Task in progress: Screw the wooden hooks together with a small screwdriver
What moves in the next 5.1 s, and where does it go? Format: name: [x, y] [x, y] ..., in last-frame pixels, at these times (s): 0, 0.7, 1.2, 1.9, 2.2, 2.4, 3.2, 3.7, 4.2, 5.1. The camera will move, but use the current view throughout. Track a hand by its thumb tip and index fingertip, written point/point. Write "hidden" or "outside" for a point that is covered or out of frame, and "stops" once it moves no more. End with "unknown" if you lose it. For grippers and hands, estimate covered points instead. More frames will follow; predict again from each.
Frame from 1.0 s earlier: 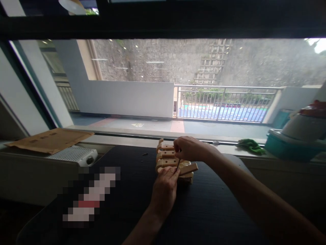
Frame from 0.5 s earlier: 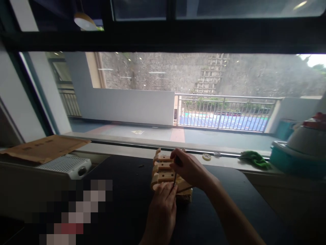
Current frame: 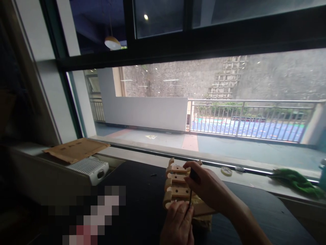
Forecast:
right hand: [188, 179]/[183, 170] [190, 182]/[183, 173] [189, 182]/[184, 173] [191, 176]/[191, 173] [190, 176]/[191, 174] [190, 177]/[190, 176] [195, 179]/[187, 165] [196, 175]/[187, 166] [189, 178]/[186, 176] [189, 179]/[188, 173]

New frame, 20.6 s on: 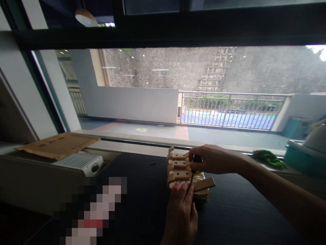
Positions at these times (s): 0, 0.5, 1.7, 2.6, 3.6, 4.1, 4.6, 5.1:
left hand: [189, 204]/[195, 185] [190, 203]/[195, 185] [162, 140]/[166, 137] [180, 181]/[185, 172] [179, 187]/[185, 176] [180, 184]/[186, 176] [201, 199]/[197, 194] [188, 193]/[195, 186]
right hand: [191, 166]/[193, 166] [191, 165]/[195, 167] [190, 162]/[194, 166] [193, 162]/[189, 161] [187, 166]/[186, 171] [190, 161]/[189, 164] stops

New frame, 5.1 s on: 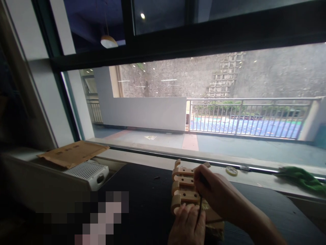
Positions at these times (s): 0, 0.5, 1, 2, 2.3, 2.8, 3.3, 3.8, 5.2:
left hand: [197, 222]/[206, 213] [198, 225]/[204, 214] [195, 223]/[203, 212] [197, 225]/[203, 212] [196, 225]/[203, 212] [196, 227]/[204, 212] [197, 224]/[208, 208] [198, 223]/[210, 207] [198, 227]/[204, 213]
right hand: [196, 181]/[198, 184] [202, 183]/[196, 181] [202, 183]/[192, 175] [200, 185]/[194, 177] [200, 180]/[195, 176] [198, 183]/[192, 177] [201, 182]/[191, 173] [200, 181]/[189, 173] [196, 181]/[197, 181]

